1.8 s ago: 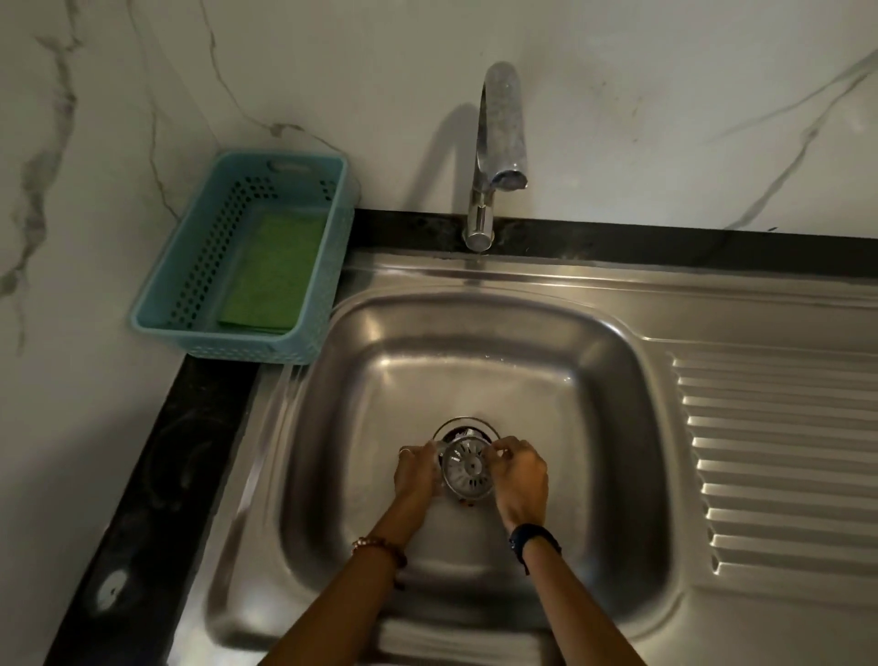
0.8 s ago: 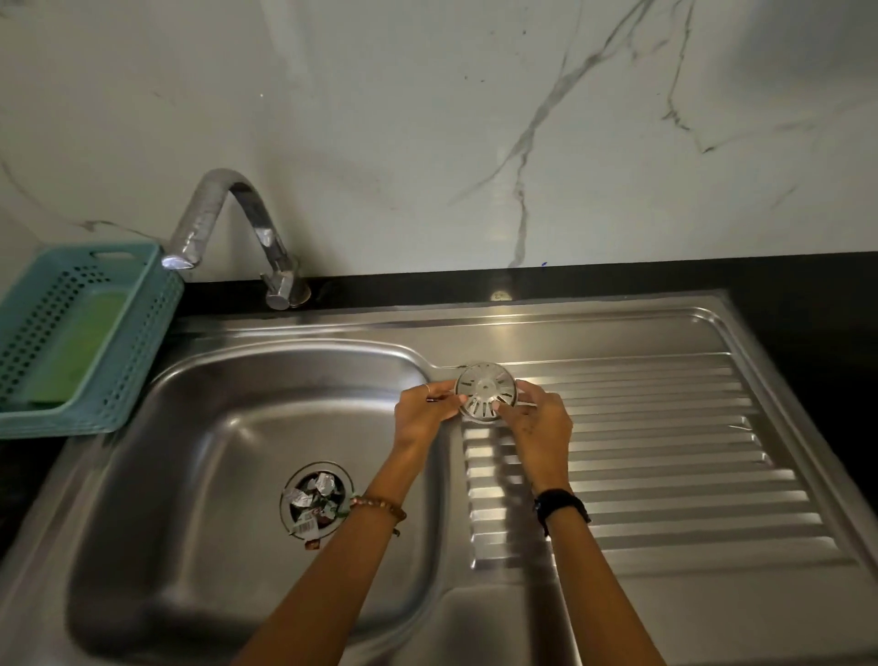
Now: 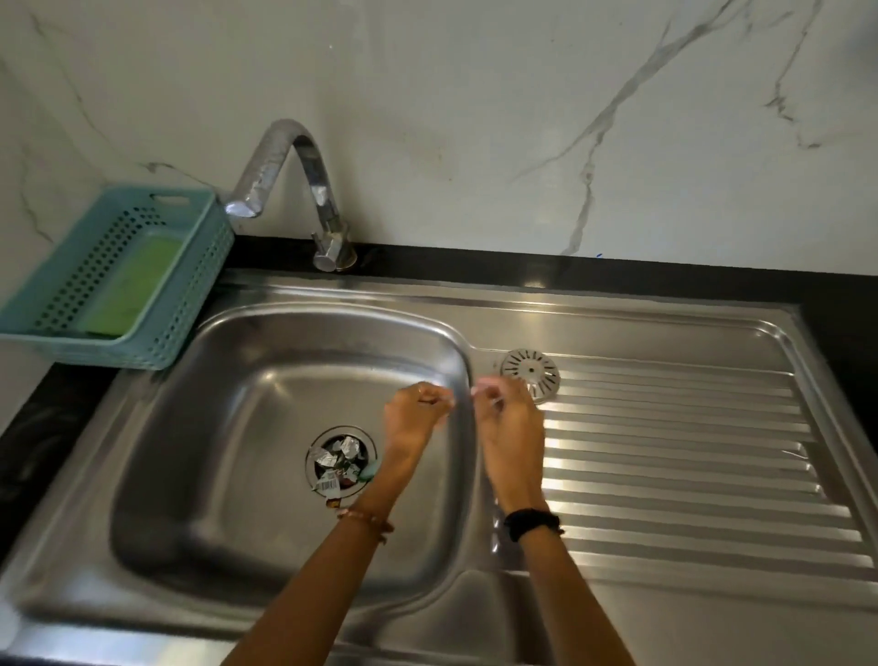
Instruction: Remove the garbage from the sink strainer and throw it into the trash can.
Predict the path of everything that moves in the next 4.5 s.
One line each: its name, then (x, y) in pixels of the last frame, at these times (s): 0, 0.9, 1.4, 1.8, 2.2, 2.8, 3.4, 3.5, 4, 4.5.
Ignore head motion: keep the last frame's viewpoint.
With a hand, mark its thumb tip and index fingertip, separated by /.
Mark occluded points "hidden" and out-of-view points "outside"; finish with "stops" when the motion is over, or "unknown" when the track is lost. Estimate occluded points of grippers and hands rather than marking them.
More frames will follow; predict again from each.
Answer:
small silver foil scrap: hidden (315, 456) (160, 540) outside outside hidden hidden hidden hidden hidden
green wrapper piece: (369, 470) (357, 481) (208, 537) outside outside outside hidden hidden hidden hidden
left hand: (449, 399)/(447, 399) (319, 470)/(322, 471) (159, 536)/(169, 535) outside outside outside outside outside (231, 458)/(248, 457) (314, 440)/(319, 438)
right hand: (479, 384)/(478, 382) (370, 481)/(374, 470) (226, 532)/(206, 534) outside outside outside outside outside (263, 463)/(253, 470) (339, 447)/(348, 450)

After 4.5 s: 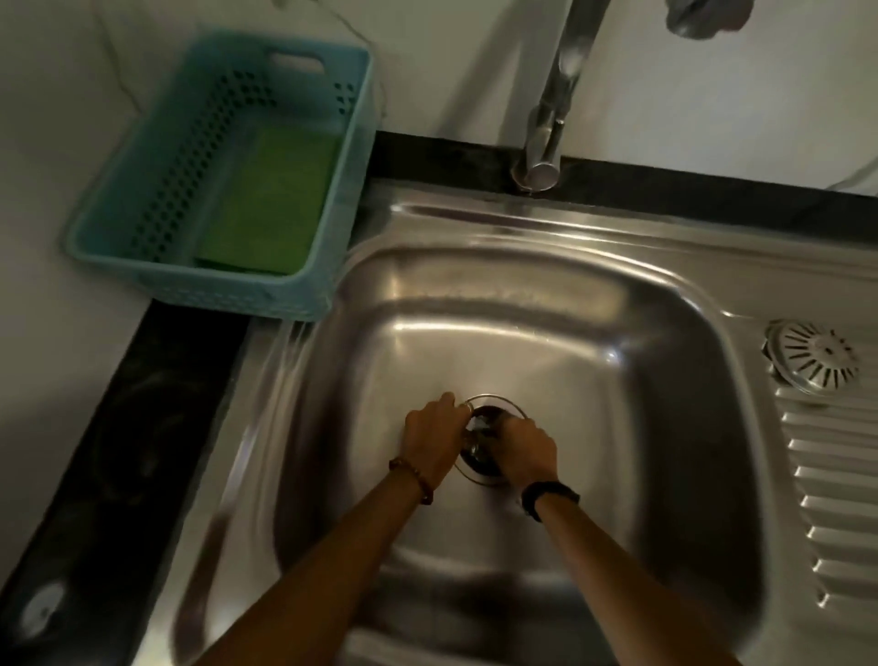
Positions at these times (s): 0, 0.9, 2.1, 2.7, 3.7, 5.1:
white foil wrapper scrap: hidden (456, 447) outside outside hidden hidden
green wrapper with red logo: hidden (480, 419) (510, 597) outside outside outside
small green wrapper scrap: hidden hidden outside hidden hidden (525, 522)
left hand: (462, 415)/(462, 410) (437, 441)/(434, 435) outside outside outside (500, 434)/(502, 428)
right hand: (490, 424)/(492, 425) (504, 434)/(498, 434) outside outside outside (518, 506)/(534, 489)

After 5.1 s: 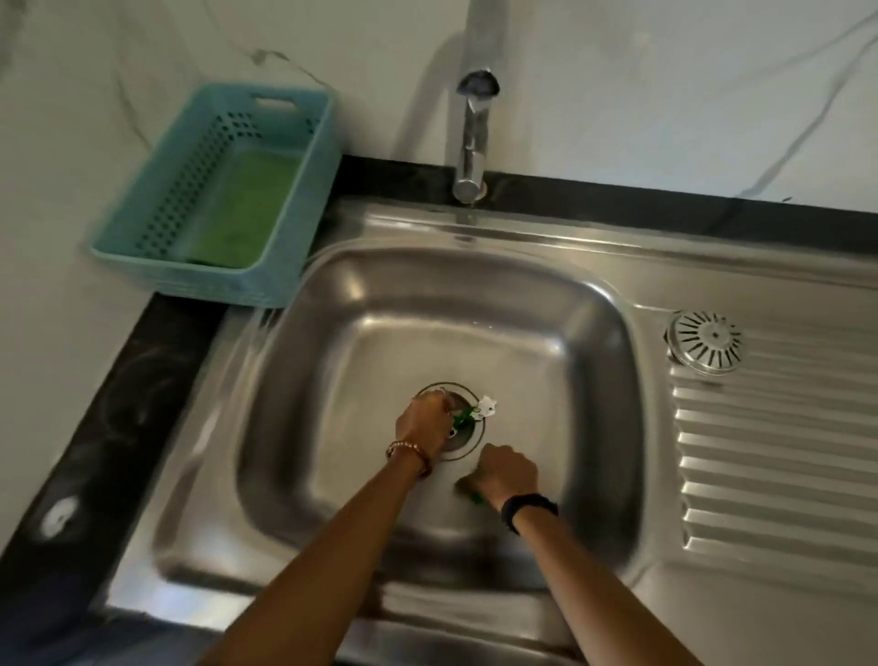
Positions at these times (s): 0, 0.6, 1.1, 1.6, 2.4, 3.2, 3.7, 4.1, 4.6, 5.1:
small green wrapper scrap: (462, 416) (390, 483) (251, 611) outside hidden hidden hidden hidden hidden hidden
small green wrapper scrap: (475, 494) (502, 424) (301, 568) outside hidden hidden hidden hidden hidden hidden
crumpled white wrapper scrap: (486, 406) (486, 406) (486, 406) (486, 406) (486, 406) (486, 406) (481, 411) (472, 412) (464, 409) (455, 405)
thin silver foil scrap: hidden hidden hidden hidden hidden hidden (435, 428) (446, 420) (427, 422) (404, 424)
left hand: (449, 413)/(454, 409) (454, 412)/(455, 406) (242, 595)/(227, 596) outside outside outside (420, 401)/(424, 406) (436, 421)/(433, 410) (411, 410)/(408, 414) (401, 421)/(399, 426)
right hand: (463, 476)/(481, 464) (497, 416)/(499, 421) (289, 583)/(288, 578) outside outside outside (478, 388)/(472, 392) (478, 399)/(473, 396) (447, 418)/(439, 404) (443, 412)/(449, 408)

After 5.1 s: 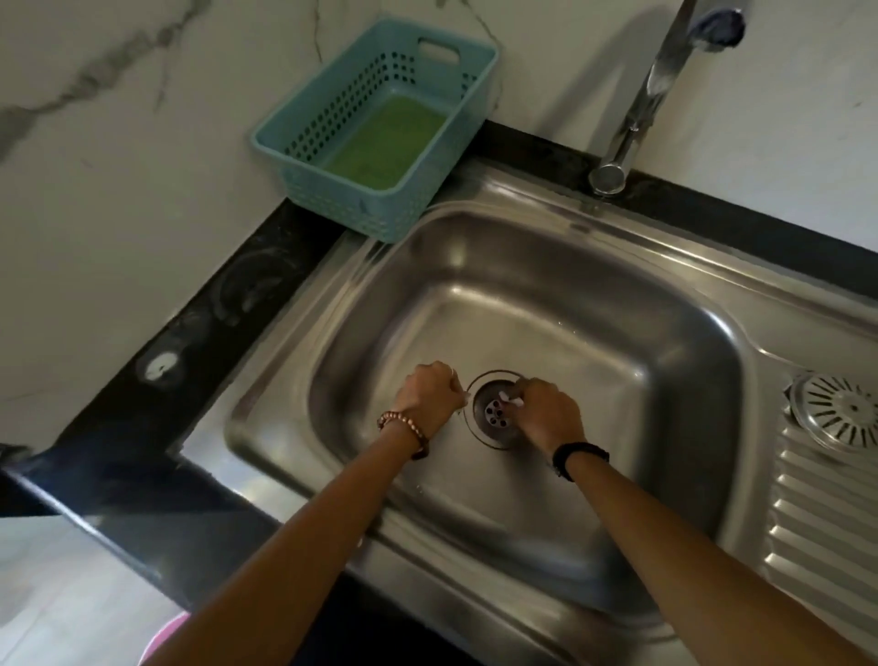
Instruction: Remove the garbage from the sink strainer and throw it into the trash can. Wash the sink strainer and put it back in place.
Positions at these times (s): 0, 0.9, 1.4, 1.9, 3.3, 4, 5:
round metal sink strainer: (841, 412) (841, 412) (841, 412) (841, 412) (841, 412) (707, 352) (566, 304)
crumpled white wrapper scrap: (512, 400) outside outside hidden hidden hidden hidden
thin silver foil scrap: (465, 395) outside outside hidden hidden hidden hidden
left hand: (464, 391)/(460, 396) outside outside outside (777, 403)/(799, 420) (688, 343)/(688, 335) (538, 298)/(553, 290)
right hand: (504, 399)/(510, 397) outside outside outside (812, 394)/(804, 392) (697, 344)/(750, 316) (617, 247)/(604, 281)

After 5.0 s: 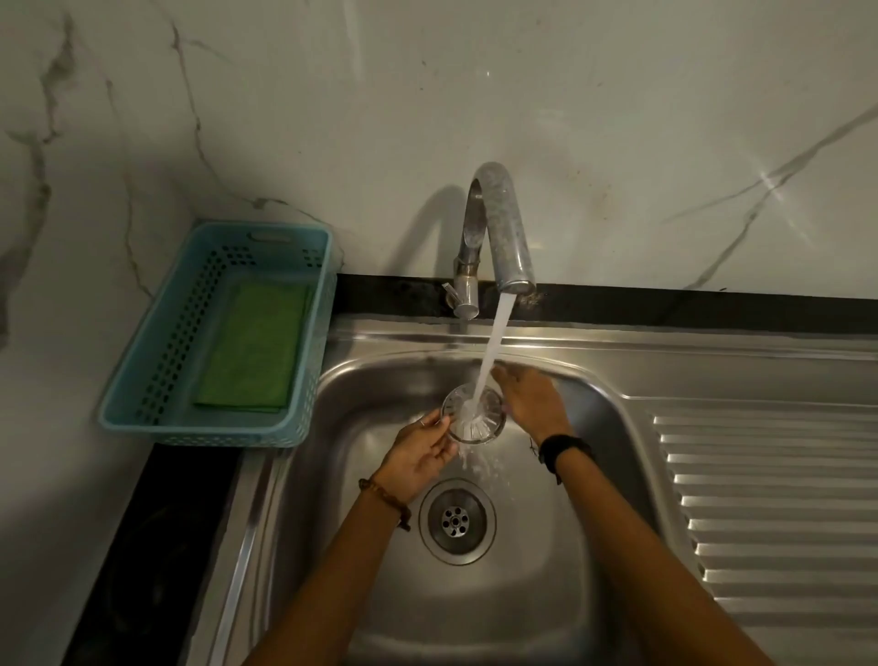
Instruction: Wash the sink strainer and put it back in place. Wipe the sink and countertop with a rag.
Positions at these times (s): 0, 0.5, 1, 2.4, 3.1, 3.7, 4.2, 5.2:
round metal sink strainer: (473, 413) (456, 424) (458, 430) (466, 428) (482, 494) (459, 523) stops
left hand: (450, 423)/(459, 411) (434, 434)/(441, 409) (438, 441)/(443, 433) (437, 437)/(439, 434) (434, 524)/(424, 489) (430, 570)/(424, 500) (429, 563)/(435, 522) (432, 514)/(433, 475)
right hand: (495, 363)/(496, 388) (487, 425)/(475, 420) (488, 422)/(477, 420) (499, 282)/(472, 279) (501, 486)/(497, 477) (492, 509)/(482, 508) (478, 518)/(475, 503) (441, 515)/(432, 508)

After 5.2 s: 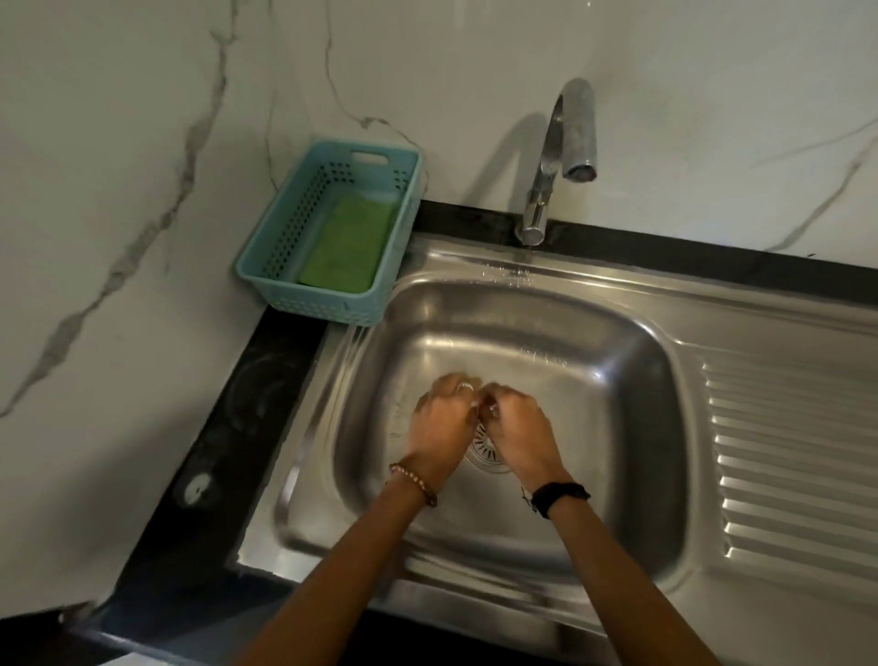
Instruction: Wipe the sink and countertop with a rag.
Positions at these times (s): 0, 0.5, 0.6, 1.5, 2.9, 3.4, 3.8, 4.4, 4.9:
green cleaning cloth: (348, 243) (348, 243) (346, 232) (425, 209) (533, 400) (507, 432) (492, 366) (472, 281) (490, 282)
left hand: (475, 398)/(480, 370) (313, 274)/(293, 254) (313, 273)/(295, 254) (385, 225)/(371, 174) (503, 348)/(519, 349) (474, 334)/(462, 333) unknown
right hand: (482, 403)/(475, 398) (333, 234)/(335, 231) (335, 246)/(345, 248) (423, 191)/(438, 168) unknown

